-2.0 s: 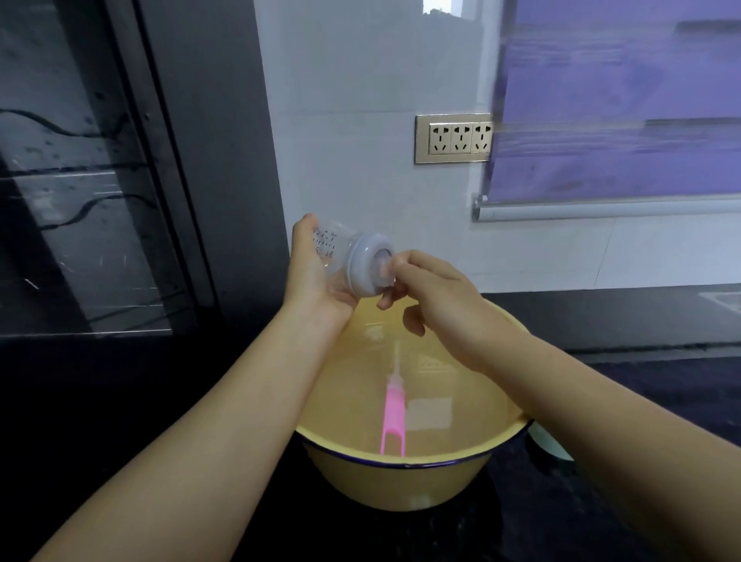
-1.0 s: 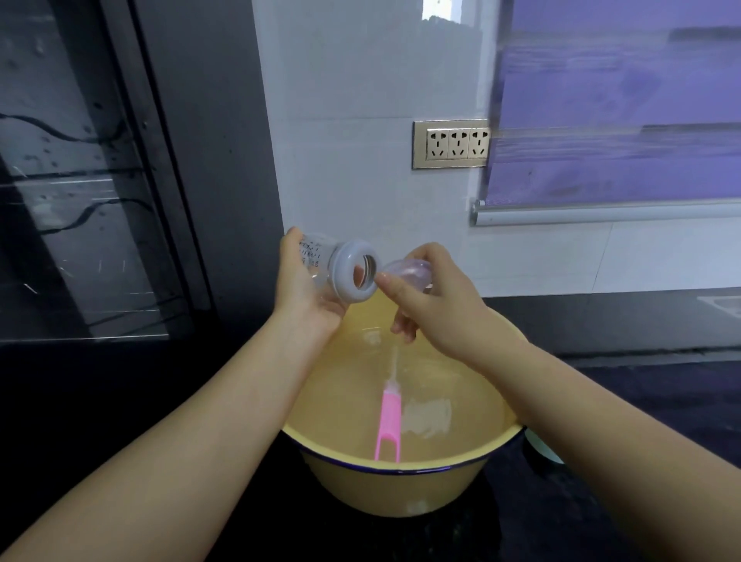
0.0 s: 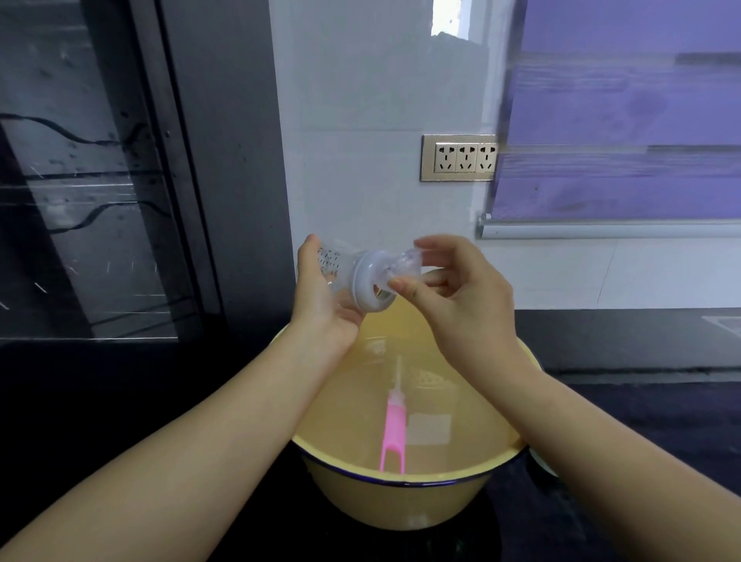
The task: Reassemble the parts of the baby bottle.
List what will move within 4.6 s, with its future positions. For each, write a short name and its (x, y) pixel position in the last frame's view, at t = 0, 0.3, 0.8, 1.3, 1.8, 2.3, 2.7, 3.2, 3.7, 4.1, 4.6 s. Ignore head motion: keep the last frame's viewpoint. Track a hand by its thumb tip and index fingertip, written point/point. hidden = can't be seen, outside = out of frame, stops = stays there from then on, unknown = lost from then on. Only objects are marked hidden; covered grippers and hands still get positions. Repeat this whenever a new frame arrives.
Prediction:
clear baby bottle with grey collar: (345, 272) (335, 271) (346, 279) (336, 273) (345, 276) (335, 275) (335, 247) (344, 257) (345, 258) (385, 289) (415, 313)
translucent bottle nipple: (402, 268) (375, 283) (378, 285) (381, 288) (383, 289) (371, 284) (376, 284) (381, 284) (400, 257) (413, 225) (432, 237)
left hand: (324, 228)/(363, 249) (317, 237)/(347, 259) (333, 236)/(348, 257) (317, 231)/(337, 248) (332, 234)/(356, 259) (319, 231)/(350, 252) (310, 204)/(314, 218) (330, 212)/(332, 226) (327, 224)/(365, 239) (382, 234)/(400, 270) (448, 337)/(434, 301)
right hand: (389, 275)/(409, 235) (375, 288)/(386, 300) (393, 313)/(396, 321) (378, 294)/(369, 289) (383, 293)/(379, 297) (377, 290)/(371, 287) (365, 294)/(371, 267) (394, 296)/(395, 304) (381, 271)/(395, 243) (406, 222)/(415, 233) (422, 233)/(437, 238)

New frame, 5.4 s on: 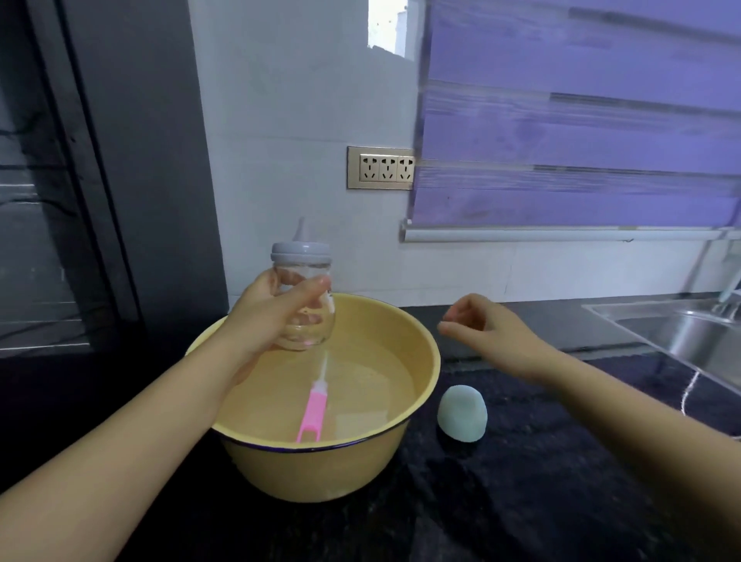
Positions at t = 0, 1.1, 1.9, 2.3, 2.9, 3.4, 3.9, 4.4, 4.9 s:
clear baby bottle with grey collar: (303, 299) (284, 297) (284, 299) (283, 299) (295, 299) (308, 311) (297, 306) (277, 297) (244, 315)
translucent bottle nipple: (303, 232) (281, 233) (285, 238) (286, 240) (307, 246) hidden hidden hidden hidden
light blue bottle cap: (462, 414) (356, 364) (338, 304) (334, 306) (340, 225) (311, 253) (291, 246) (266, 222) (224, 240)
left hand: (329, 277)/(316, 280) (307, 274)/(290, 276) (311, 281)/(288, 283) (316, 284)/(288, 285) (321, 296)/(305, 281) (334, 308)/(322, 290) (319, 295)/(312, 284) (267, 283)/(258, 273) (159, 319)/(134, 322)
right hand: (436, 325)/(443, 321) (353, 390)/(339, 352) (325, 310)/(323, 269) (324, 324)/(321, 287) (332, 219)/(343, 198) (303, 255)/(303, 224) (280, 239)/(294, 207) (253, 266)/(280, 246) (208, 281)/(258, 258)

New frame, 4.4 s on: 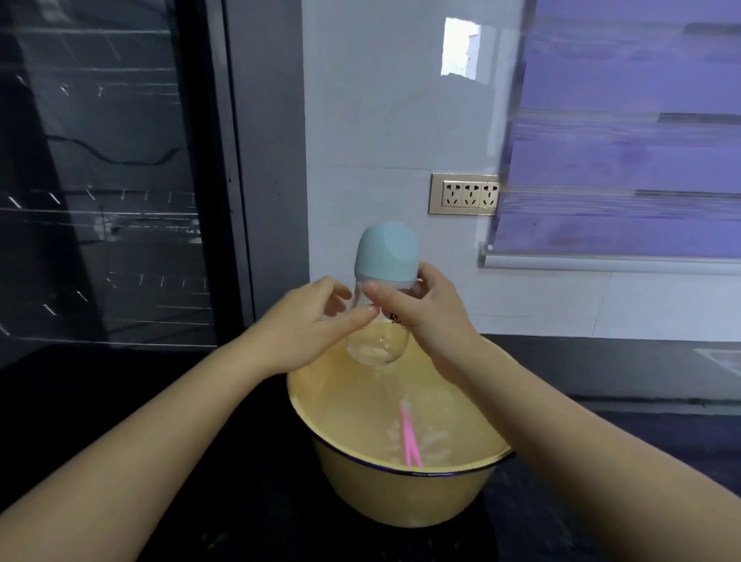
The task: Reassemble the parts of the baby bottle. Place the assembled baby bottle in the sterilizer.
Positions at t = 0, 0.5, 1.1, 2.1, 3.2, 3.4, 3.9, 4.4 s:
clear baby bottle with grey collar: (380, 321) (351, 335) (358, 348) (329, 362) (215, 326) (211, 327) (233, 316) (216, 323)
light blue bottle cap: (387, 254) (356, 270) (358, 282) (324, 291) (216, 256) (213, 262) (233, 237) (226, 268)
dark glass sterilizer door: (110, 191) (110, 191) (10, 158) outside outside stops
left hand: (377, 308)/(359, 296) (272, 332)/(254, 333) (288, 336)/(253, 336) (272, 329)/(250, 309) (250, 323)/(218, 266) (251, 320)/(192, 258) (262, 315)/(243, 290) (248, 314)/(201, 286)
right hand: (365, 291)/(382, 272) (325, 303)/(363, 283) (331, 317)/(365, 291) (294, 334)/(335, 297) (190, 310)/(197, 273) (174, 309)/(199, 270) (202, 288)/(203, 211) (158, 282)/(225, 240)

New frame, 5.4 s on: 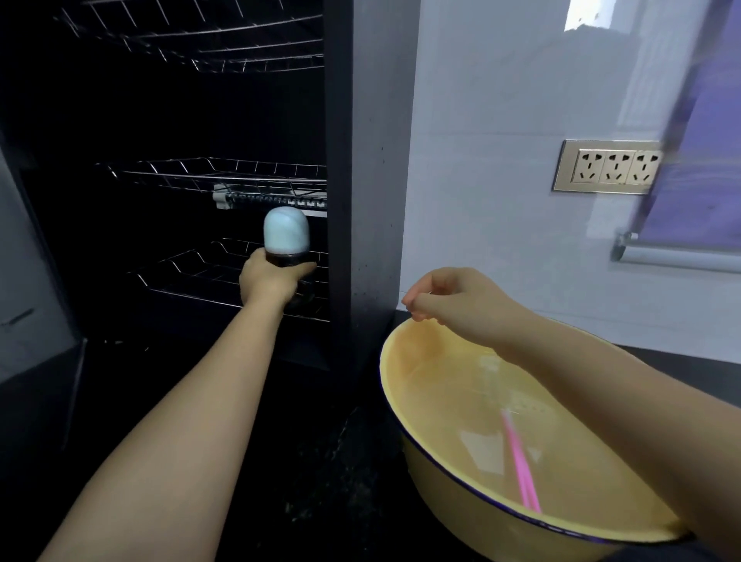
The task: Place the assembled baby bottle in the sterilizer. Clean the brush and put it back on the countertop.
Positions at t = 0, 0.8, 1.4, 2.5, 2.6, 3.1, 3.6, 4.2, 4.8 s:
light blue bottle cap: (286, 231) (301, 229) (294, 229) stops
pink-handled sponge brush: (515, 446) (515, 446) (515, 446) (515, 446) (515, 446) (515, 446) (515, 446) (515, 446) (506, 412)
dark glass sterilizer door: hidden hidden hidden hidden hidden outside (38, 28) (234, 147) (234, 147)
left hand: (316, 260)/(286, 256) (324, 266)/(297, 252) (298, 264)/(265, 247) outside outside (222, 124)/outside (347, 138)/(303, 28) (390, 188)/(385, 170) (509, 360)/(516, 363)
right hand: (413, 300)/(405, 306) (392, 313)/(386, 322) (396, 313)/(392, 324) (345, 317)/(334, 324) (332, 305)/(320, 314) (308, 231)/(299, 206) (371, 244)/(380, 183) (456, 262)/(435, 248) (494, 432)/(493, 419)

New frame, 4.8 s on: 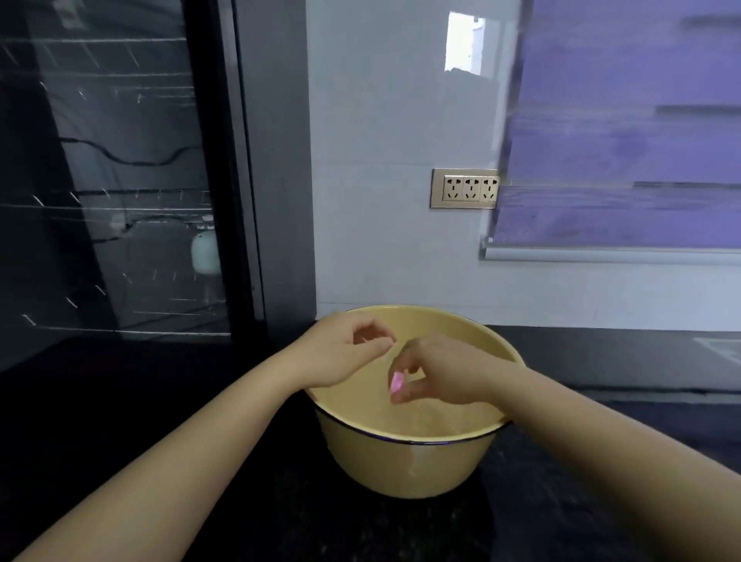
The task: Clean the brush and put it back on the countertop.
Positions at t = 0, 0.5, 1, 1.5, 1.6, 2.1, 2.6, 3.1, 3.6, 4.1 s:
pink-handled sponge brush: (397, 381) (415, 273) (405, 264) (392, 254) (405, 251) (411, 259) (398, 268) (386, 261) (484, 260) (533, 387)
left hand: (393, 339)/(399, 342) (408, 268)/(441, 297) (404, 267)/(388, 310) (407, 261)/(426, 274) (421, 260)/(427, 281) (431, 263)/(432, 287) (421, 271)/(417, 303) (405, 269)/(405, 287) (410, 307)/(412, 318) (412, 319)/(414, 329)
right hand: (391, 398)/(391, 390) (405, 239)/(410, 262) (408, 246)/(390, 273) (417, 263)/(374, 284) (430, 262)/(386, 279) (424, 264)/(431, 313) (415, 270)/(422, 320) (385, 318)/(390, 320) (481, 299)/(495, 304) (544, 409)/(554, 424)

